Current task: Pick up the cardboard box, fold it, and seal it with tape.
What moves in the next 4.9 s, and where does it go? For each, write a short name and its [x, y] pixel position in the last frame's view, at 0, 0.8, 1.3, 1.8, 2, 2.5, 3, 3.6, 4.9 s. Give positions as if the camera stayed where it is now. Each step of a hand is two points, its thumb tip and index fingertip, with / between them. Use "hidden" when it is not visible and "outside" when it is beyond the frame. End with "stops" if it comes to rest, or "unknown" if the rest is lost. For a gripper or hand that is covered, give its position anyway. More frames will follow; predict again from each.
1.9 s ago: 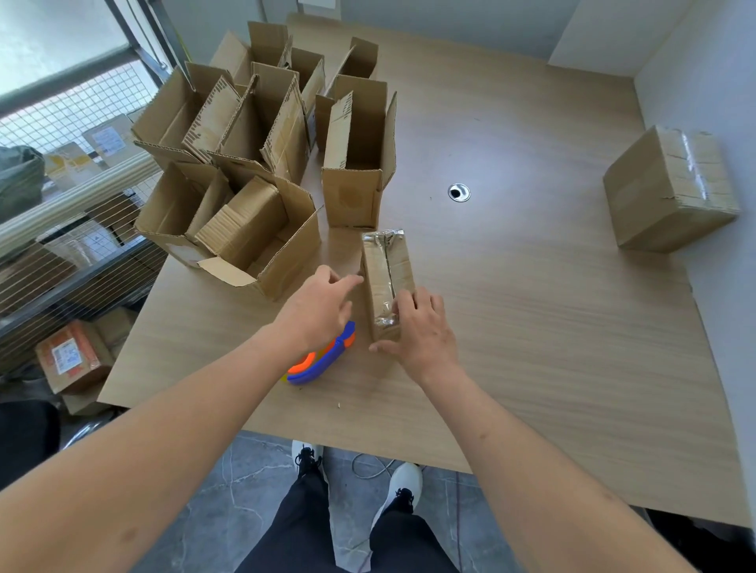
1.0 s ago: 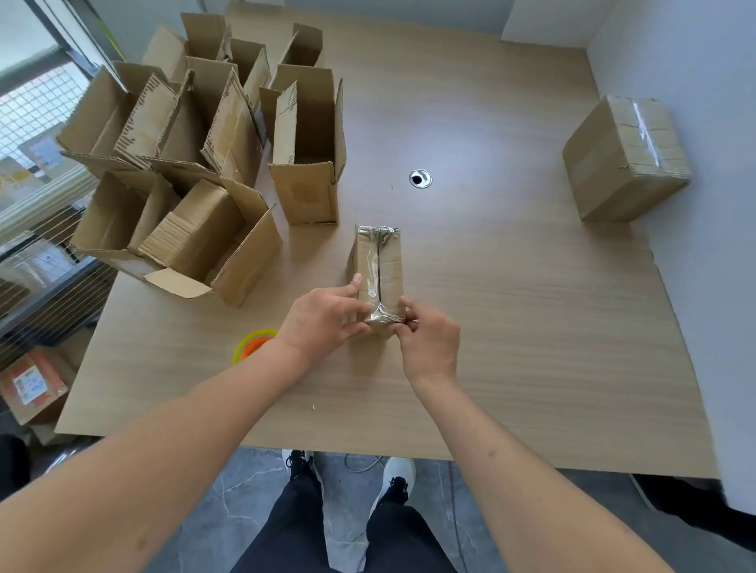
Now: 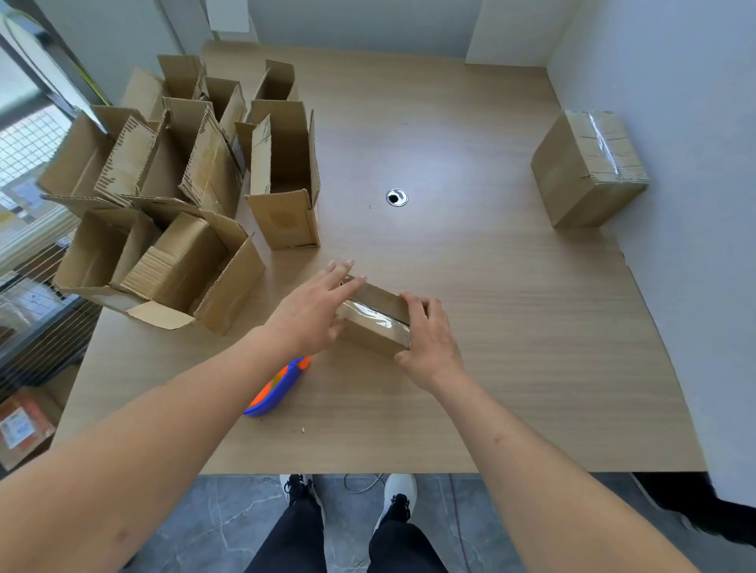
small narrow taped cardboard box: [376, 318] [374, 315] [375, 299] [373, 299] [373, 298] [369, 293] [373, 274] [451, 264] [616, 273]
left hand: [338, 316]/[361, 273] [342, 344]/[344, 292] [339, 345]/[348, 322] [338, 349]/[343, 337] [337, 355]/[347, 337] [312, 337]/[332, 289] [324, 313]/[321, 266] [358, 292]/[372, 243] [689, 291]/[681, 253]
right hand: [403, 355]/[404, 297] [418, 334]/[424, 279] [368, 356]/[368, 325] [371, 356]/[366, 326] [381, 350]/[366, 304] [334, 332]/[377, 278] [351, 319]/[370, 265] [402, 319]/[437, 262] [718, 328]/[729, 282]

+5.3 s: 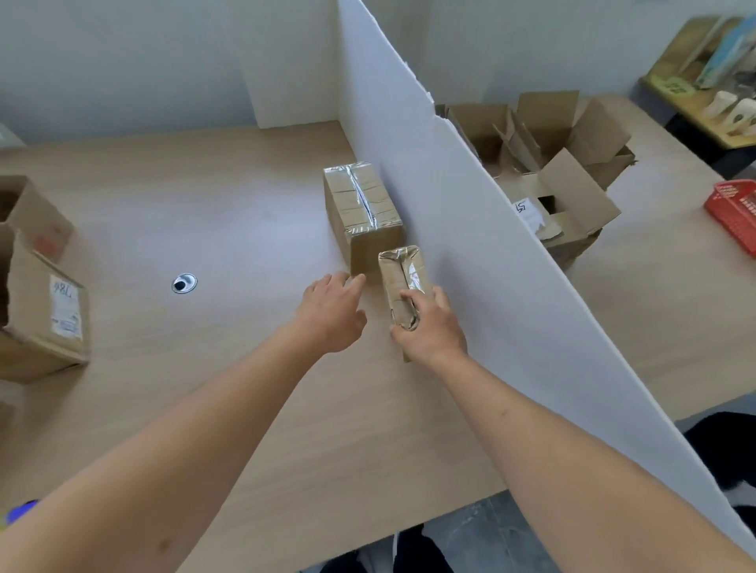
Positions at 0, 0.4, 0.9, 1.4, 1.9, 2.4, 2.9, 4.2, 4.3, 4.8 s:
small narrow taped cardboard box: [406, 293] [399, 283] [394, 274] stops
small creased cardboard box: outside outside outside outside outside outside outside outside outside [60, 416]
left hand: [362, 312]/[358, 278] [370, 292]/[363, 260] [363, 287]/[356, 257] [325, 283]/[317, 258] [233, 392]/[217, 358] outside outside outside outside outside
right hand: [394, 326]/[401, 292] [388, 302]/[396, 273] [379, 288]/[391, 264] [353, 269]/[366, 246] [264, 375]/[281, 330] outside/[2, 546] outside outside outside outside

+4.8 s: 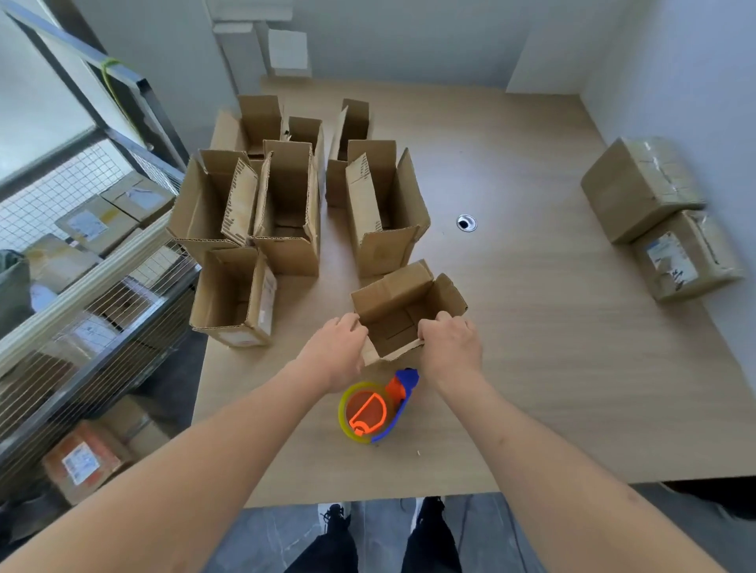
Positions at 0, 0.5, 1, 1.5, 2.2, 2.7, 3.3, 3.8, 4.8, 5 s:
small creased cardboard box: [405, 311] [424, 309] [423, 306] [432, 309] [431, 313] [431, 318] [433, 320] [433, 321] [440, 326] [440, 325]
blue and orange tape dispenser: [377, 408] [377, 408] [377, 408] [377, 408] [377, 408] [377, 408] [385, 405] [375, 391] [403, 320] [403, 320]
left hand: [358, 354]/[360, 334] [398, 316]/[382, 280] [415, 327]/[394, 282] [410, 324]/[408, 316] [393, 343]/[409, 303] [389, 346]/[408, 305] [404, 389]/[376, 372] [383, 420]/[382, 353] [391, 344]/[432, 303] [391, 342]/[434, 302]
right hand: [434, 348]/[423, 340] [453, 347]/[459, 332] [455, 321]/[457, 303] [454, 322]/[452, 265] [443, 319]/[475, 267] [447, 322]/[457, 306] [455, 342]/[423, 302] [461, 342]/[422, 304] [467, 324]/[445, 304] [458, 326]/[443, 317]

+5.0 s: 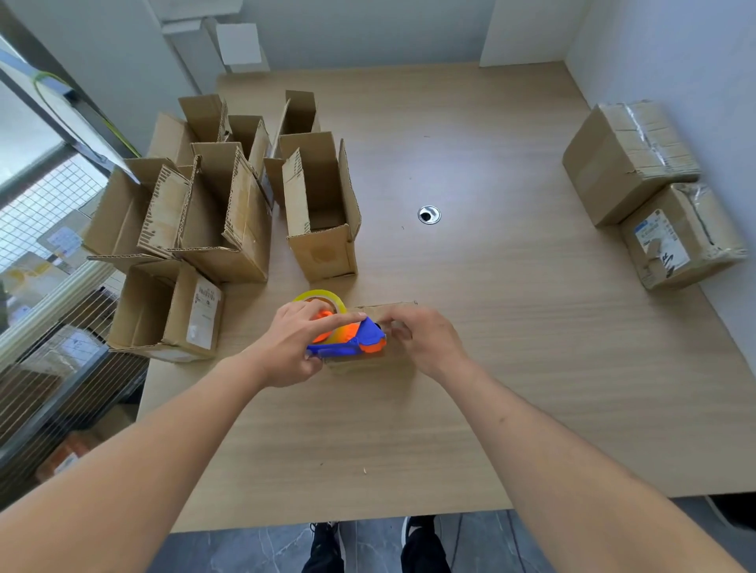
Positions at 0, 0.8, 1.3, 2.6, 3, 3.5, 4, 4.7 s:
small creased cardboard box: [376, 333] [383, 332] [383, 332] [366, 343] [363, 341] [364, 342] [358, 342] [363, 335]
blue and orange tape dispenser: [339, 328] [340, 328] [344, 327] [351, 337] [321, 345] [295, 356] [244, 369] [269, 379]
left hand: [316, 356]/[360, 311] [351, 345]/[360, 302] [351, 340]/[368, 302] [368, 319]/[383, 292] [344, 320]/[356, 305] [317, 334]/[341, 318] [262, 347]/[287, 332] [287, 352]/[309, 337]
right hand: [396, 334]/[378, 324] [423, 322]/[428, 333] [440, 314]/[443, 329] [404, 310]/[405, 290] [402, 310]/[400, 294] [400, 310]/[398, 297] [397, 309]/[396, 299] [329, 328]/[386, 308]

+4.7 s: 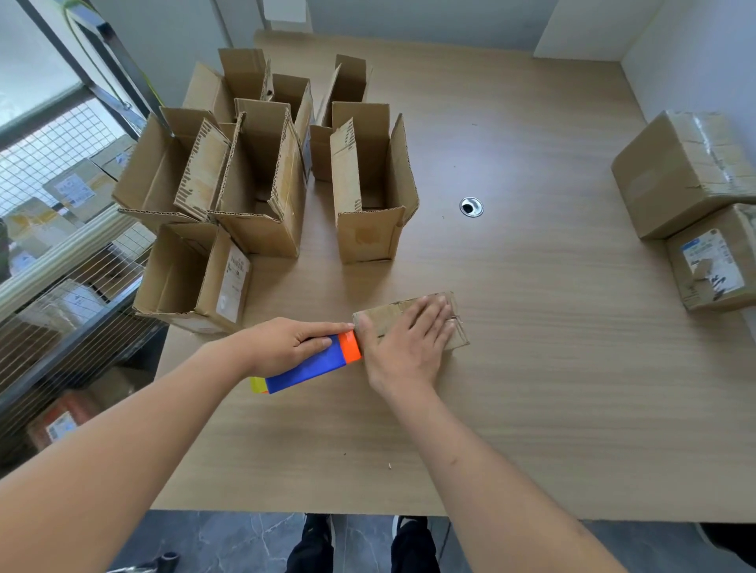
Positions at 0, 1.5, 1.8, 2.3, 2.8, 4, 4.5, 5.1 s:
small creased cardboard box: [410, 326] [398, 336] [398, 336] [398, 336] [398, 336] [398, 336] [408, 312] [403, 313]
blue and orange tape dispenser: [307, 363] [310, 338] [331, 353] [328, 377] [278, 359] [321, 359] [333, 368] [303, 363]
left hand: [328, 336]/[352, 322] [306, 356]/[322, 296] [320, 364]/[353, 315] [338, 359]/[374, 330] [300, 347]/[335, 330] [342, 344]/[370, 330] [344, 352]/[368, 332] [316, 345]/[342, 325]
right hand: [373, 315]/[432, 300] [361, 321]/[352, 298] [372, 330]/[368, 326] [396, 356]/[394, 360] [431, 389]/[429, 389] [407, 377]/[414, 370] [401, 335]/[428, 307] [395, 337]/[406, 304]

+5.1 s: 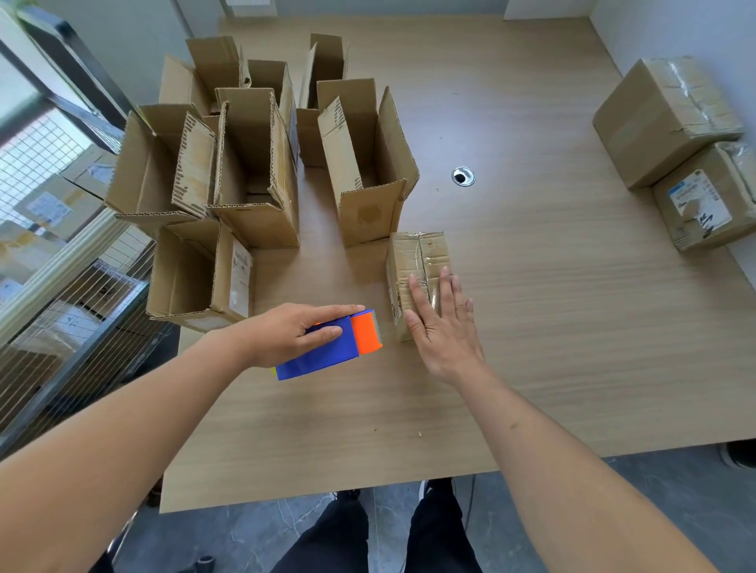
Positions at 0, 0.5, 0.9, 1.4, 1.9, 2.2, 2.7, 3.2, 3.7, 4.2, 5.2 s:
small creased cardboard box: [419, 284] [421, 282] [421, 281] [418, 289] [437, 301] [443, 302] [423, 295] [423, 312] [423, 312] [423, 312] [416, 303]
blue and orange tape dispenser: [328, 345] [360, 336] [356, 336] [332, 302] [331, 292] [317, 308] [331, 331] [361, 347] [355, 386] [344, 377] [358, 369]
left hand: [338, 325]/[360, 303] [378, 310]/[381, 300] [369, 311]/[365, 312] [330, 281]/[337, 251] [325, 301]/[331, 244] [310, 322]/[315, 263] [321, 346]/[341, 294] [349, 362]/[384, 314] [363, 365]/[382, 329] [355, 358]/[372, 328] [368, 353]/[382, 323]
right hand: [412, 310]/[418, 276] [401, 321]/[415, 277] [400, 322]/[413, 276] [420, 346]/[416, 294] [389, 318]/[422, 289] [383, 300]/[405, 273] [438, 348]/[403, 308] [396, 331]/[388, 325] [450, 337]/[451, 335] [469, 341]/[469, 338] [433, 346]/[447, 335]

